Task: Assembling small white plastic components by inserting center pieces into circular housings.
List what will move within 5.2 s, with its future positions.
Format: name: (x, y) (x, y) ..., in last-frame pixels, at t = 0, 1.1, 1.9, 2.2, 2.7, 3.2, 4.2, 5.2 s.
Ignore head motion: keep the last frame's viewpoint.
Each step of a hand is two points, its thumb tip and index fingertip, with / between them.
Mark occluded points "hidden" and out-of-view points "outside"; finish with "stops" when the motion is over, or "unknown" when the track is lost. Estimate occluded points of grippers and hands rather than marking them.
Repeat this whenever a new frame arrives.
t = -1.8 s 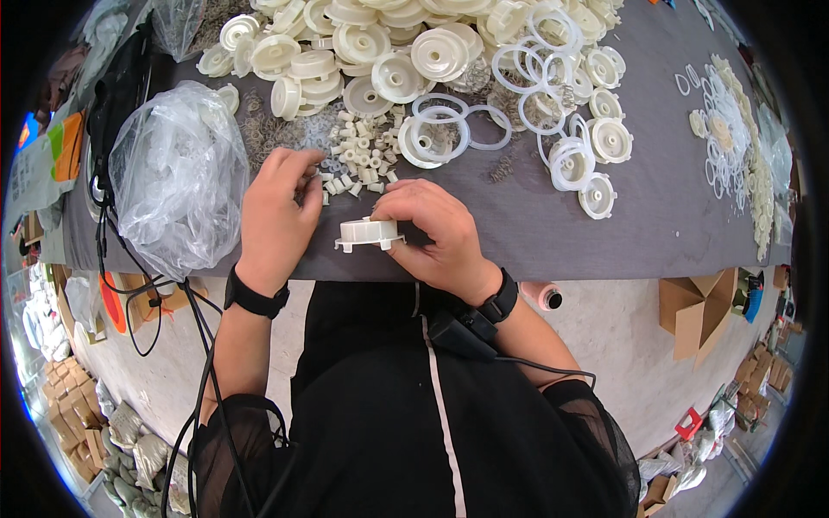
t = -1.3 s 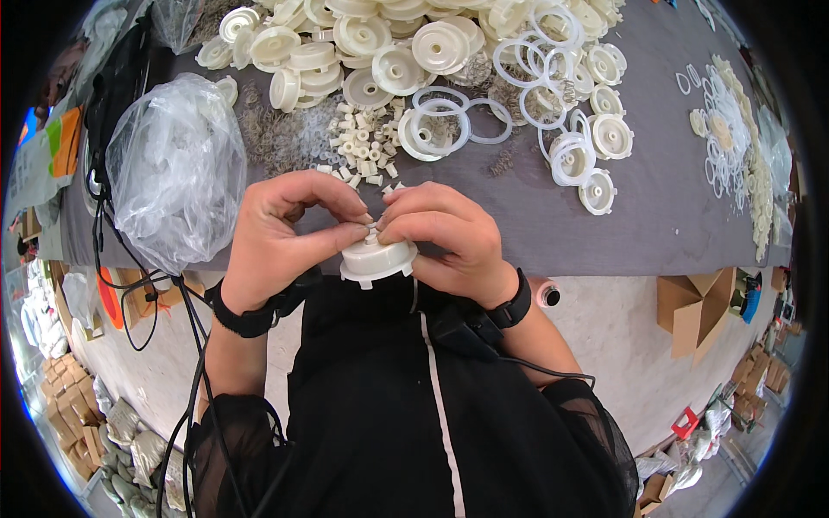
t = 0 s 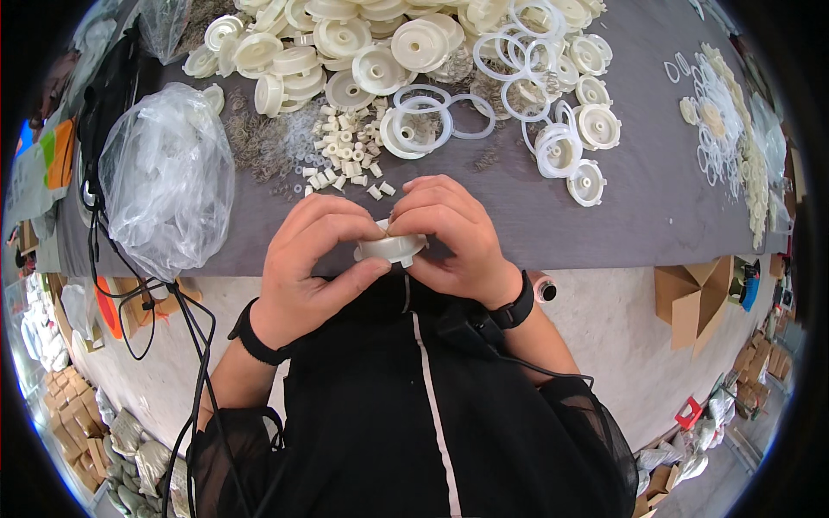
white circular housing: (390, 246) (399, 250) (593, 155) (620, 134) stops
left hand: (385, 271)/(375, 236) (397, 272)/(389, 227) (383, 237)/(388, 212) (364, 228)/(366, 215) (320, 176)/(320, 158) (318, 172)/(320, 157) (443, 174)/(460, 156) (399, 194)/(401, 179)
right hand: (402, 249)/(398, 230) (410, 250)/(413, 232) (595, 158)/(605, 137) (629, 136)/(633, 131) (406, 180)/(406, 160) (385, 203)/(386, 191) (492, 208)/(495, 196) (412, 198)/(405, 176)

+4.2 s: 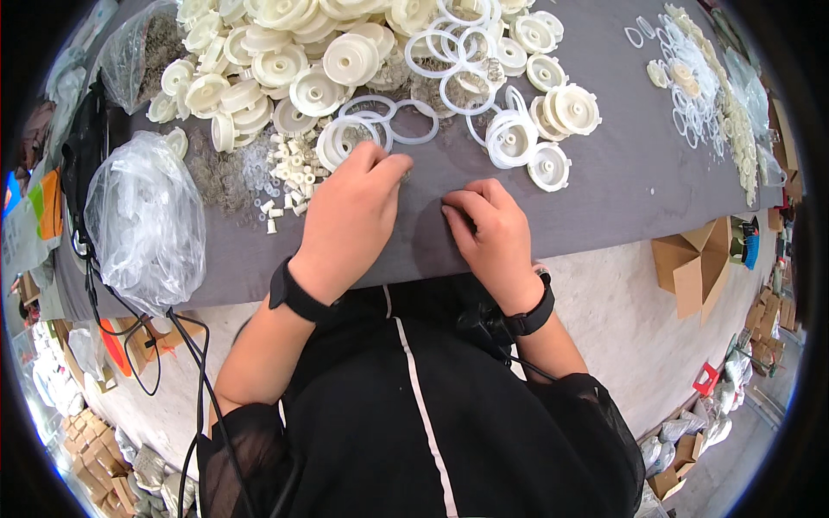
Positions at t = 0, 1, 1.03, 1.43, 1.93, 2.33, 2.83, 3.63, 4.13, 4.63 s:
small white center peg: hidden hidden hidden hidden (370, 170) (390, 176) (410, 183) hidden hidden hidden
small metal spring: hidden (342, 209) (346, 208) (351, 197) (357, 181) hidden hidden (391, 194) (380, 211) (351, 218)
left hand: (391, 187)/(404, 167) (347, 215)/(346, 200) (346, 215)/(342, 202) (338, 188)/(334, 177) (345, 194)/(346, 176) (360, 199)/(358, 183) (370, 197)/(372, 175) (367, 213)/(363, 202) (360, 207)/(360, 233) (326, 215)/(332, 227)
right hand: (449, 212)/(450, 200) (363, 216)/(353, 196) (361, 217)/(352, 197) (395, 191)/(395, 168) (380, 161)/(372, 151) (404, 187)/(391, 176) (421, 171)/(409, 163) (407, 200)/(400, 185) (396, 219)/(391, 204) (367, 227)/(365, 210)

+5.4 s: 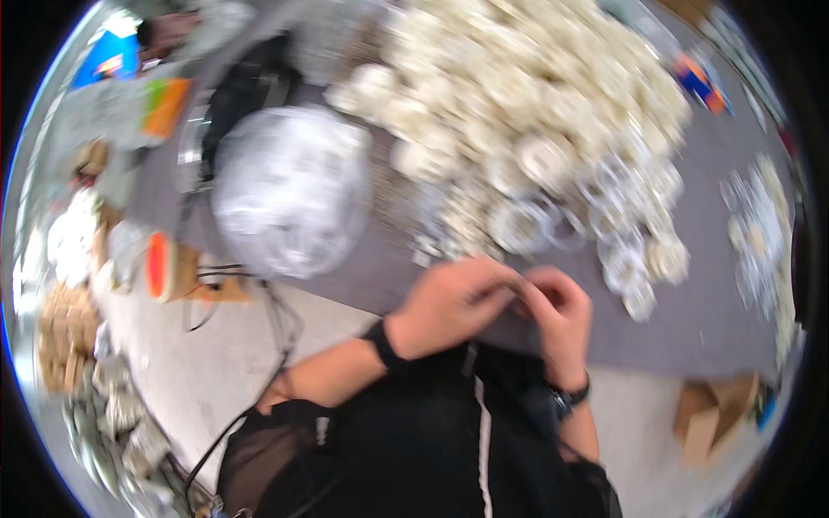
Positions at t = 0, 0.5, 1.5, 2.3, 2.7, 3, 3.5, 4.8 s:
left hand: (503, 293)/(512, 281) (503, 297)/(519, 281) (544, 251)/(535, 252) (532, 268)/(528, 255) (534, 270)/(538, 254) (530, 264)/(533, 246) (512, 286)/(515, 273) (506, 263)/(509, 256)
right hand: (523, 288)/(522, 285) (527, 279)/(523, 281) (550, 249)/(556, 249) (548, 259)/(539, 251) (546, 261)/(539, 258) (552, 257)/(545, 252) (531, 275)/(528, 266) (538, 248)/(541, 239)

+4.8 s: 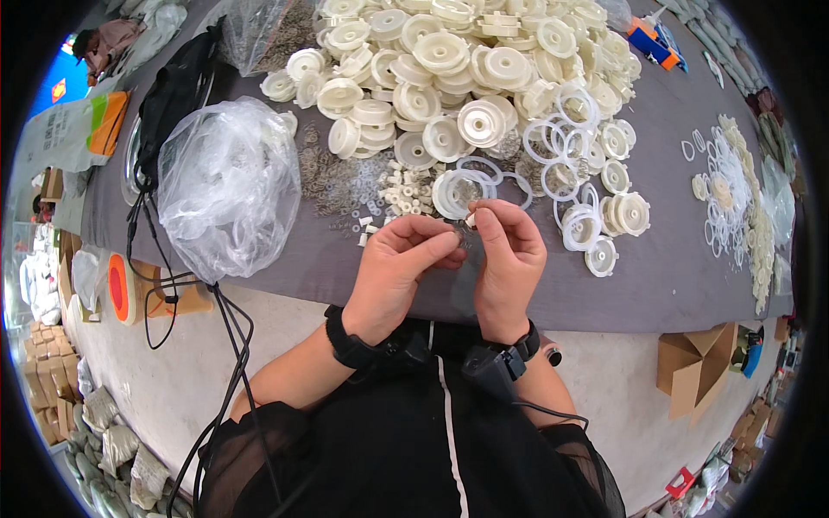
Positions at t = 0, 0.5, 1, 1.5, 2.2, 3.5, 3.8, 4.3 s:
white circular housing: (343, 137) (343, 137) (343, 137) (341, 138) (360, 148) (449, 246) (448, 260) (439, 265)
small white center peg: (471, 219) (470, 229) (455, 232) (454, 234) (449, 225) hidden hidden hidden
left hand: (446, 238)/(448, 230) (443, 238)/(446, 227) (440, 241)/(442, 231) (356, 149)/(342, 115) (367, 175)/(359, 124) (434, 271)/(448, 226) (349, 230)/(351, 218) (347, 236)/(348, 229)
right hand: (479, 217)/(481, 207) (477, 236)/(479, 224) (468, 246)/(456, 227) (462, 238)/(443, 222) (456, 232)/(443, 211) (445, 255)/(453, 233) (452, 255)/(445, 245) (442, 264)/(440, 251)

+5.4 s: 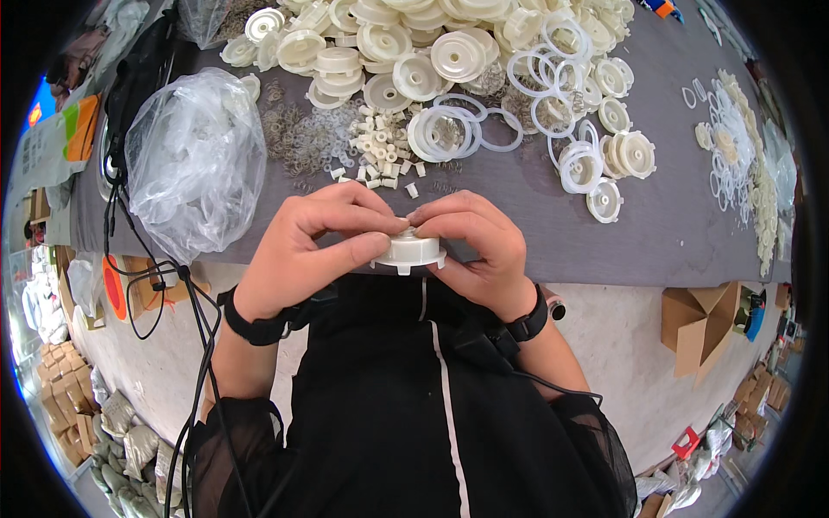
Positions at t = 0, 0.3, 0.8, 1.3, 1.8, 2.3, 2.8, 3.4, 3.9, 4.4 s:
white circular housing: (409, 250) (405, 254) (418, 256) (524, 169) stops
white circular housing: (385, 40) (385, 40) (385, 40) (385, 40) (385, 40) (385, 40) (385, 40) (385, 40) (385, 40) (372, 19)
small white center peg: (412, 190) (412, 190) (412, 190) (412, 190) (412, 192) (486, 187) (462, 192) (480, 204) (446, 196) (481, 192)
small metal spring: hidden hidden hidden hidden hidden hidden (445, 195) (468, 200) (435, 191) hidden
left hand: (381, 246)/(397, 231) (392, 265)/(408, 224) (408, 271)/(405, 242) (328, 187)/(326, 178) (369, 191)/(368, 179) (436, 199)/(438, 187) (442, 205)/(445, 189) (456, 210)/(468, 165) (425, 197)/(437, 131) (389, 61)/(379, 37)
right hand: (424, 253)/(422, 231) (426, 256)/(423, 239) (432, 258)/(431, 238) (514, 194)/(530, 170) (415, 205)/(419, 188) (477, 198)/(485, 178) (460, 199)/(465, 185) (492, 209)/(481, 196) (459, 197)/(442, 184) (486, 200)/(483, 188)

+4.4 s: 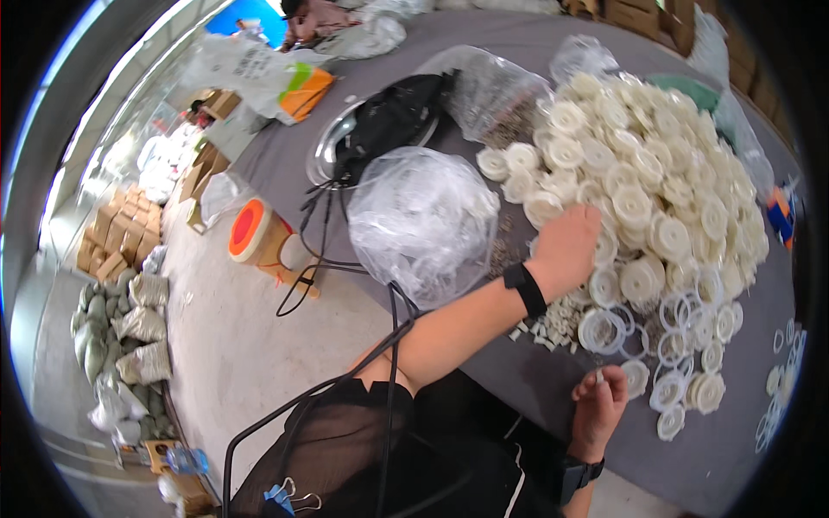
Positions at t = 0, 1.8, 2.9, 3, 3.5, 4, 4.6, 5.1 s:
white circular housing: (592, 207) (590, 338) (583, 356) (580, 359) (620, 366) (581, 369) (539, 385) (543, 387)
small white center peg: (600, 377) hidden (576, 361) (572, 362) hidden hidden hidden hidden
left hand: (587, 247)/(589, 223) (572, 350)/(573, 339) (555, 358)/(556, 343) (555, 362)/(556, 349) (492, 303)/(495, 299) (504, 299)/(507, 300) (528, 365)/(535, 361) (528, 385)/(544, 371)
right hand: (597, 382)/(599, 372) (572, 363)/(577, 351) (574, 365)/(597, 340) (567, 367)/(584, 343) (625, 368)/(612, 350) (588, 368)/(581, 350) (542, 387)/(550, 374) (540, 391)/(549, 379)

